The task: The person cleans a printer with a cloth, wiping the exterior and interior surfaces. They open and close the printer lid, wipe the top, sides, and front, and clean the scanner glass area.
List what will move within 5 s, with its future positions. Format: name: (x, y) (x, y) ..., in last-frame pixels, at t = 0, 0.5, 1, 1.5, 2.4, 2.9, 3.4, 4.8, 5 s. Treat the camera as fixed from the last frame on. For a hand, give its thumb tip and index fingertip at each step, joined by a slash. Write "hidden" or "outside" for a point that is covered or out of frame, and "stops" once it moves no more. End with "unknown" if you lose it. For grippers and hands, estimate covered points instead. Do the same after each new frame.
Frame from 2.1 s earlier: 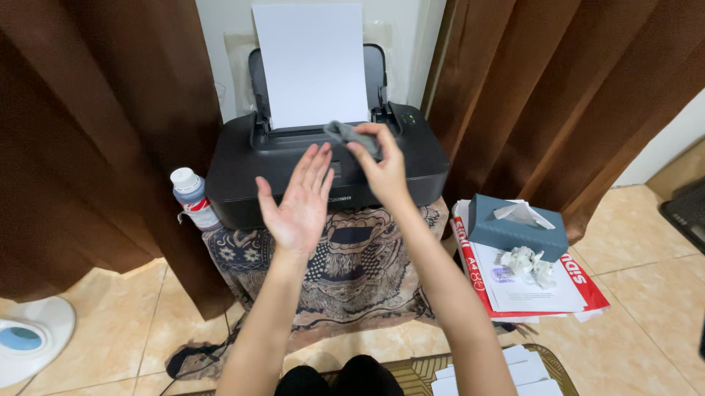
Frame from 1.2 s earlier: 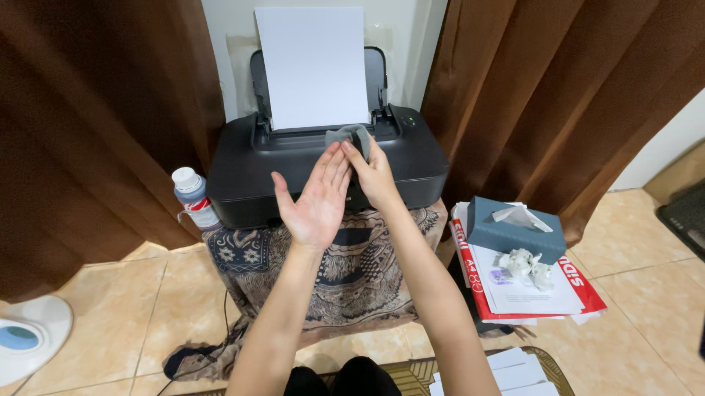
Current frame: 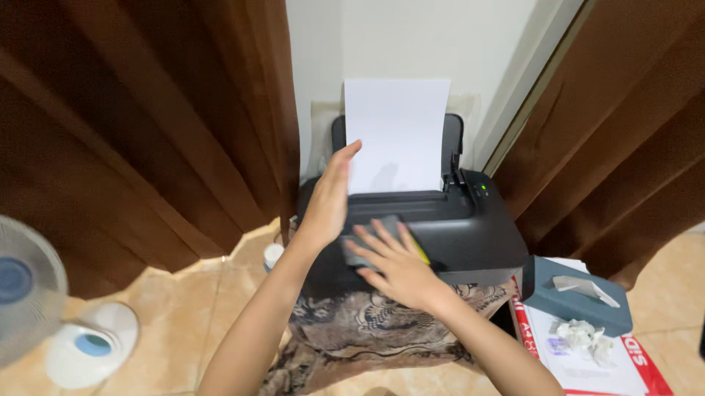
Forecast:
gray and yellow cleaning cloth: (381, 243) (436, 231) (435, 228) (457, 190) (488, 216) (497, 225) (394, 116) (340, 137) (340, 139)
stack of white printer paper: (395, 137) (379, 151) (378, 149) (378, 143) (381, 221) (378, 222) (375, 218) stops
left hand: (349, 164)/(358, 145) (329, 119)/(318, 106) (332, 115)/(330, 113) (335, 114)/(330, 111) (317, 235)/(322, 217) (316, 241)/(328, 221) (300, 148)/(298, 145) (307, 150)/(306, 140) (310, 147)/(306, 130)
right hand: (362, 272)/(352, 241) (419, 251)/(419, 221) (421, 248)/(420, 221) (465, 160)/(463, 153) (447, 228)/(439, 213) (459, 223)/(458, 210) (397, 127)/(402, 111) (343, 160)/(324, 143) (351, 166)/(322, 145)

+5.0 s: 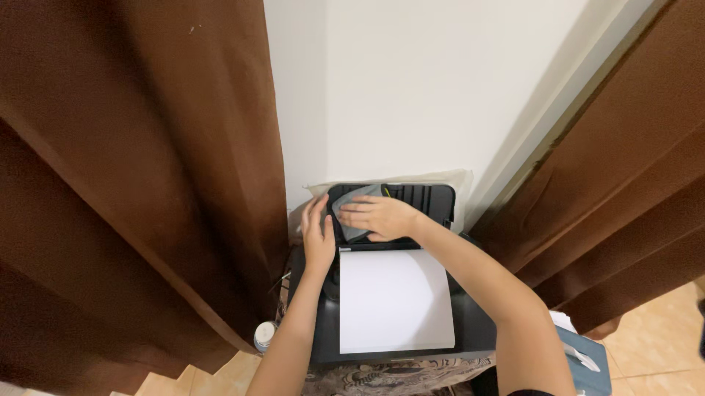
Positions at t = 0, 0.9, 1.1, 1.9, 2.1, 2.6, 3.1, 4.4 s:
right hand: (369, 237)/(341, 217) (360, 230)/(331, 203) (363, 239)/(332, 216) (364, 239)/(332, 219) (369, 234)/(338, 213) (360, 238)/(334, 219) (348, 218)/(334, 200) (358, 216)/(348, 204)

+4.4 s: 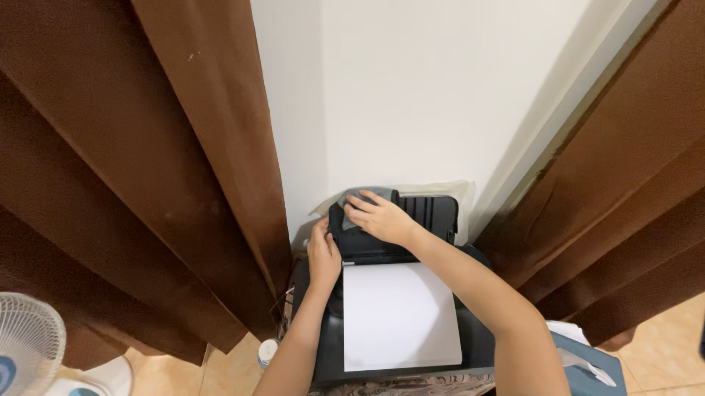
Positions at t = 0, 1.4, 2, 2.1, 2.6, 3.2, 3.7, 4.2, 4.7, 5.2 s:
gray and yellow cleaning cloth: (366, 207) (363, 214) (381, 209) (376, 208) (376, 203) (375, 217) (386, 221) (386, 222) (391, 226) (392, 225)
left hand: (330, 234)/(328, 220) (330, 234)/(326, 219) (347, 235)/(352, 208) (347, 235)/(350, 209) (347, 234)/(349, 210) (348, 236)/(350, 211) (377, 224)/(377, 213) (383, 215)/(381, 201) (386, 219)/(386, 208) (387, 217)/(390, 206)
right hand: (362, 226)/(352, 214) (369, 230)/(350, 222) (392, 230)/(364, 211) (381, 231)/(356, 212) (371, 221)/(360, 210) (374, 233)/(361, 225) (398, 236)/(385, 227) (453, 241)/(459, 215) (457, 243)/(460, 215) (458, 243)/(461, 215)

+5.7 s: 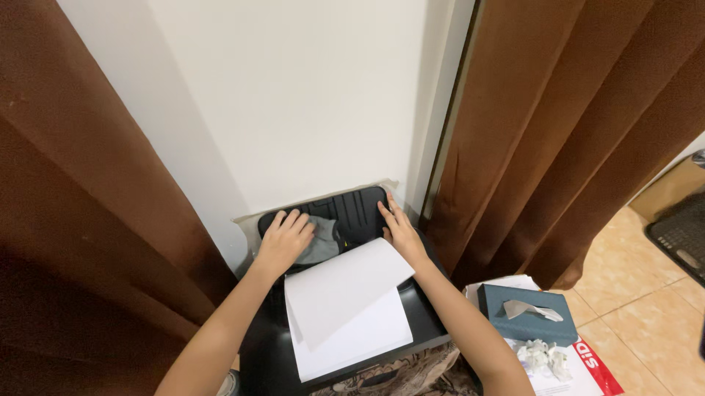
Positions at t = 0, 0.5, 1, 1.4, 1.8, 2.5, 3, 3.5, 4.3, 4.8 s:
gray and yellow cleaning cloth: (313, 239) (315, 228) (318, 232) (323, 222) (332, 213) (329, 235) (326, 226) (327, 228) (340, 219) (341, 220)
left hand: (309, 233)/(309, 223) (308, 227)/(312, 213) (313, 229)/(315, 219) (318, 215)/(324, 204) (327, 214)/(334, 203) (325, 232)/(333, 221) (322, 226)/(329, 219) (322, 228)/(329, 221) (335, 221)/(346, 212) (337, 223)/(344, 215)
right hand: (387, 229)/(379, 203) (379, 233)/(354, 219) (379, 233)/(357, 217) (380, 234)/(358, 218) (380, 235)/(359, 219) (378, 241)/(356, 222) (378, 242)/(356, 222) (379, 237)/(358, 219) (382, 237)/(363, 217) (383, 235)/(364, 214)

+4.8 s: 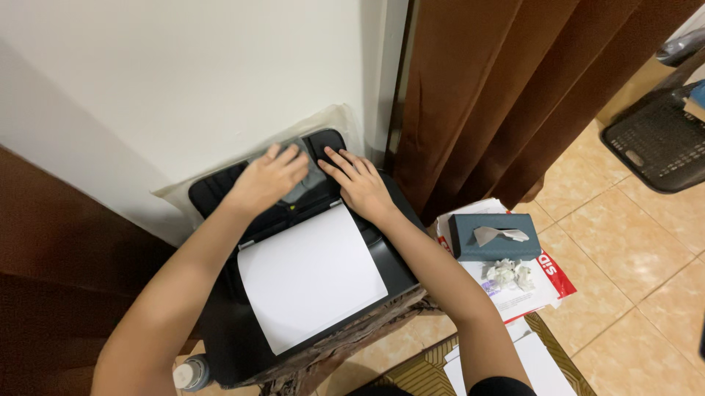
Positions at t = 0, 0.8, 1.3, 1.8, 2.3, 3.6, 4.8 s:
gray and yellow cleaning cloth: (295, 172) (297, 157) (296, 157) (298, 158) (315, 155) (336, 156) (331, 148)
left hand: (292, 176)/(298, 166) (298, 163)/(306, 152) (302, 154)/(304, 144) (304, 157)/(307, 150) (312, 157)/(317, 149) (334, 146)/(332, 145) (315, 142)/(301, 131)
right hand: (347, 182)/(321, 161) (348, 182)/(331, 164) (349, 181)/(330, 162) (350, 181)/(331, 160) (351, 181)/(336, 150) (365, 174)/(355, 139) (347, 165)/(348, 137)

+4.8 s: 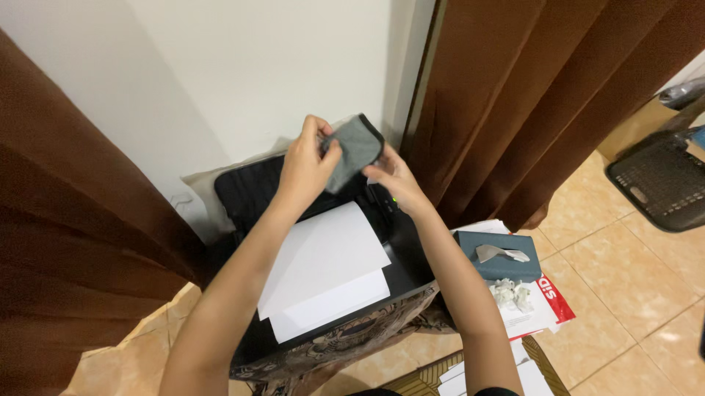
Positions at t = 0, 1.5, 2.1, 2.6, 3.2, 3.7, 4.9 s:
gray and yellow cleaning cloth: (351, 152) (297, 215) (268, 222) (270, 221) (362, 183) (358, 189) (375, 210)
stack of white printer paper: (325, 274) (325, 274) (325, 274) (325, 274) (325, 274) (325, 274) (312, 249)
left hand: (338, 145)/(326, 133) (266, 279)/(246, 262) (264, 280)/(246, 264) (266, 280)/(249, 263) (265, 281)/(249, 264) (264, 281)/(248, 265) (239, 262)/(232, 256)
right hand: (364, 169)/(366, 144) (287, 220)/(282, 219) (254, 234)/(240, 230) (256, 229)/(251, 227) (337, 193)/(334, 196) (337, 205)/(323, 200) (360, 216)/(359, 207)

